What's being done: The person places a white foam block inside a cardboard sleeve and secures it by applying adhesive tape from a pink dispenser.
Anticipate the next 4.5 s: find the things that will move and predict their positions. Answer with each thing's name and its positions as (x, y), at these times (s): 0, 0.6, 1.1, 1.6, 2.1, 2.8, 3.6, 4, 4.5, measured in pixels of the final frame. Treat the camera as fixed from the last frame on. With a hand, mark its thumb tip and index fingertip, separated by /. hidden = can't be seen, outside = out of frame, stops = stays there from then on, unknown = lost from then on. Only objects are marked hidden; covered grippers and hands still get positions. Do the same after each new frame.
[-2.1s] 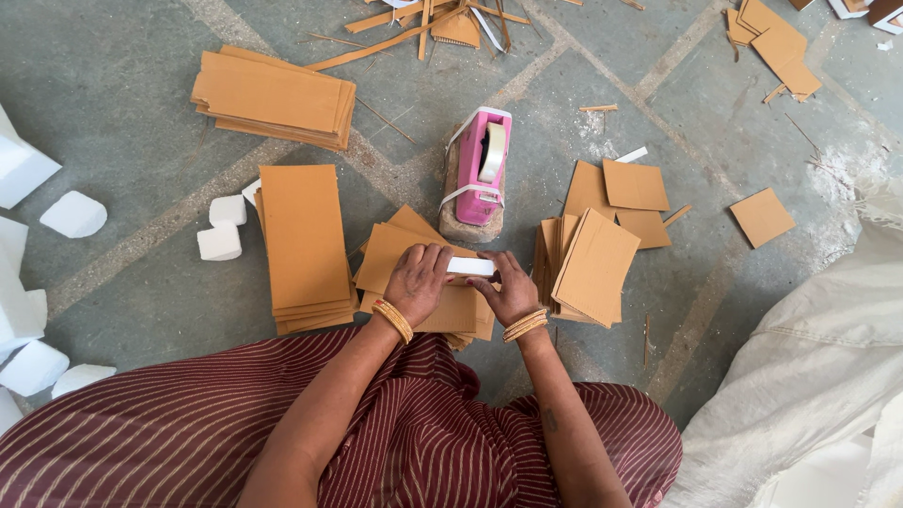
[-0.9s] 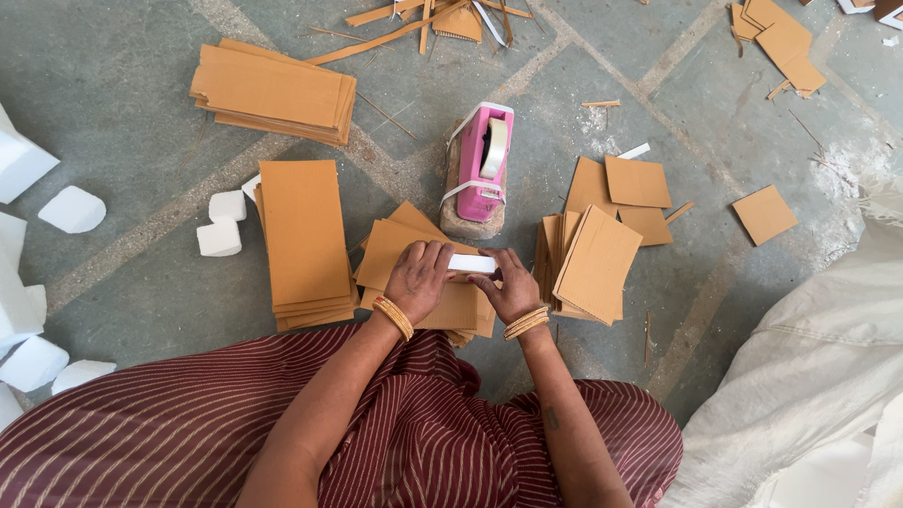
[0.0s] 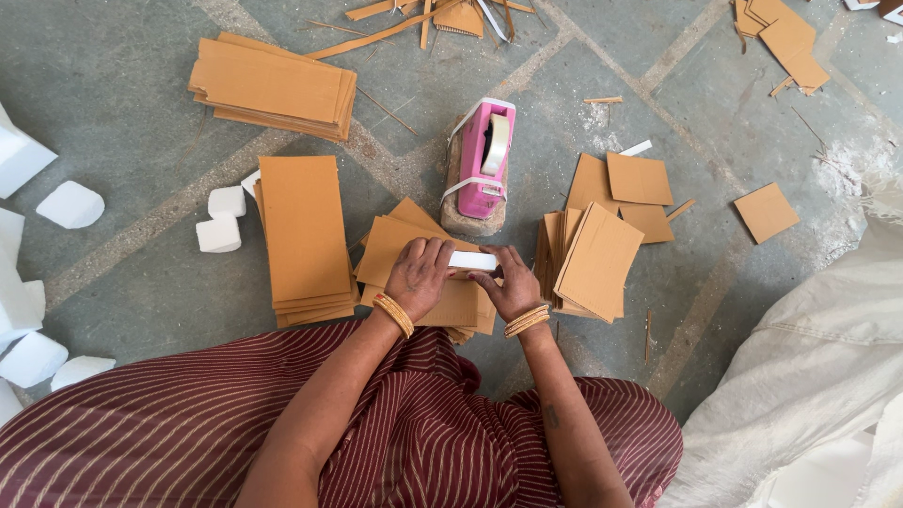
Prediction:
right hand: (468, 276)/(484, 249) (469, 276)/(484, 248) (468, 277)/(483, 250) (469, 276)/(483, 248) (470, 276)/(483, 248) (471, 273)/(484, 245) (502, 178)/(496, 189) (502, 222)/(498, 224) (472, 291)/(471, 291)

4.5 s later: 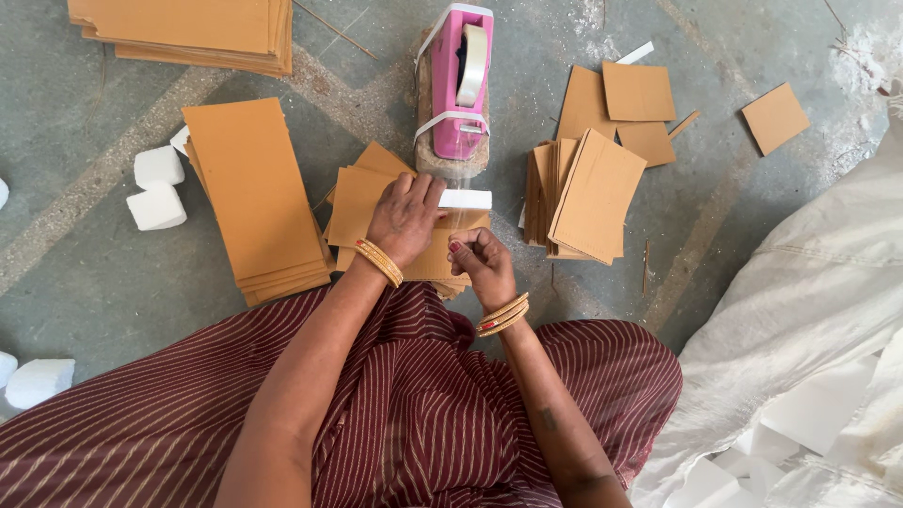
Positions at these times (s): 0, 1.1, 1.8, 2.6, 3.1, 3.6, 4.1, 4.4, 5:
white foam piece with brown cardboard sleeve: (451, 214) (449, 232) (447, 228) (441, 248) (421, 221) (430, 216) (445, 220) (446, 220) (440, 214)
left hand: (443, 214)/(438, 186) (428, 222)/(442, 193) (420, 227)/(442, 194) (418, 252)/(437, 229) (388, 217)/(370, 186) (424, 280)/(413, 272) (443, 209)/(447, 157) (441, 205)/(442, 163) (445, 209)/(413, 141)
right hand: (454, 244)/(454, 243) (478, 231)/(493, 215) (454, 168)/(483, 125) (453, 217)/(462, 188) (463, 235)/(460, 221) (475, 214)/(473, 167) (470, 210)/(458, 164) (464, 213)/(474, 176) (463, 213)/(465, 177)

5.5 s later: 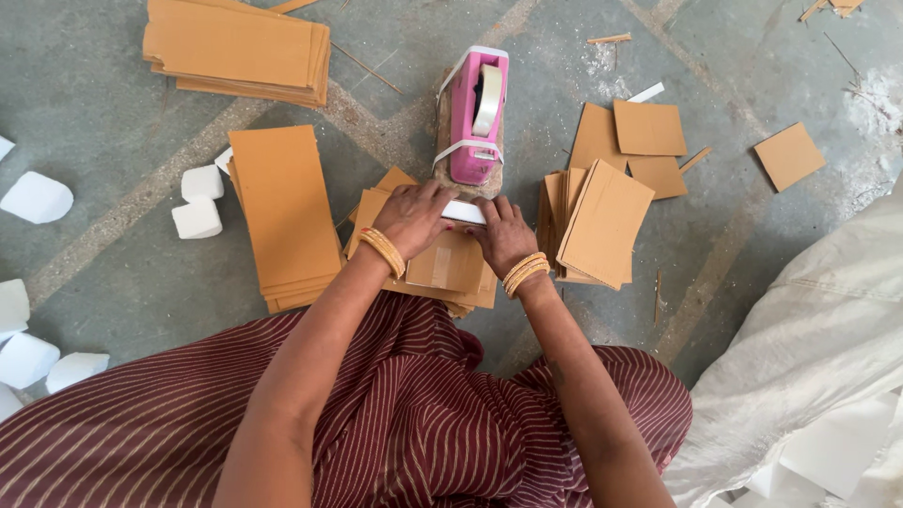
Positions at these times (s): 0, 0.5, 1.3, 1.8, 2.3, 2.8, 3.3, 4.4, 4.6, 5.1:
white foam piece with brown cardboard sleeve: (450, 237) (456, 237) (463, 239) (461, 233) (463, 231) (464, 235) (462, 235) (450, 264) (443, 233) (453, 223)
left hand: (449, 224)/(448, 191) (456, 225)/(452, 189) (457, 221)/(454, 193) (457, 216)/(454, 187) (452, 218)/(455, 186) (443, 219)/(455, 189) (435, 218)/(454, 192) (423, 258)/(434, 232) (406, 235)/(390, 210) (456, 243)/(446, 175)
right hand: (470, 231)/(476, 200) (468, 230)/(488, 176) (513, 144)/(503, 147) (491, 215)/(488, 220) (471, 225)/(484, 229) (475, 232)/(508, 200) (483, 173)/(501, 143) (481, 217)/(485, 202) (473, 246)/(476, 229) (470, 247)/(483, 207)

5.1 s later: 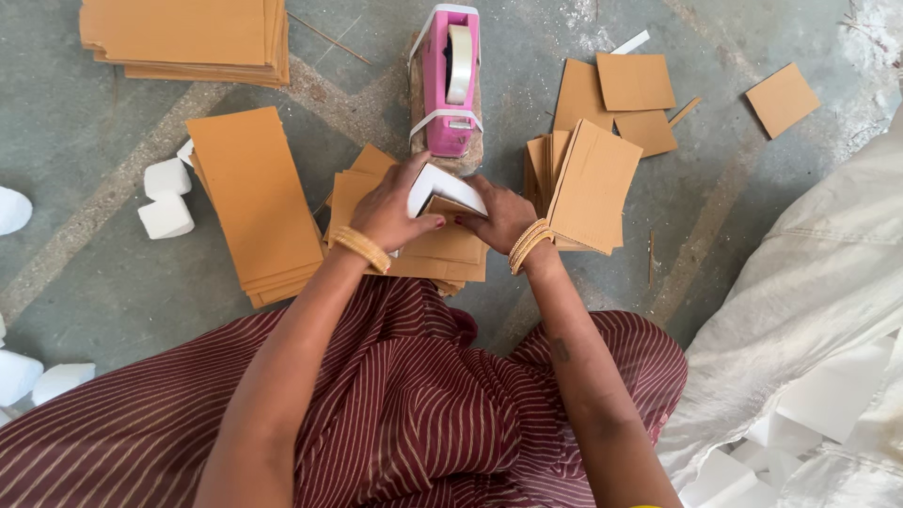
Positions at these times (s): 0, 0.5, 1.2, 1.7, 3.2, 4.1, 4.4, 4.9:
white foam piece with brown cardboard sleeve: (437, 199) (447, 203) (453, 196) (458, 193) (463, 193) (459, 202) (457, 204) (454, 251)
left hand: (442, 218)/(425, 149) (443, 197)/(440, 159) (439, 191)/(439, 155) (440, 188)/(435, 156) (441, 187)/(433, 159) (446, 203)/(441, 172) (447, 205)/(445, 177) (441, 266)/(445, 239)
right hand: (457, 222)/(467, 180) (460, 217)/(471, 183) (465, 202)/(471, 176) (465, 108)/(464, 118) (513, 200)/(519, 201) (460, 140)/(482, 109) (464, 161)/(482, 118) (455, 225)/(476, 180)

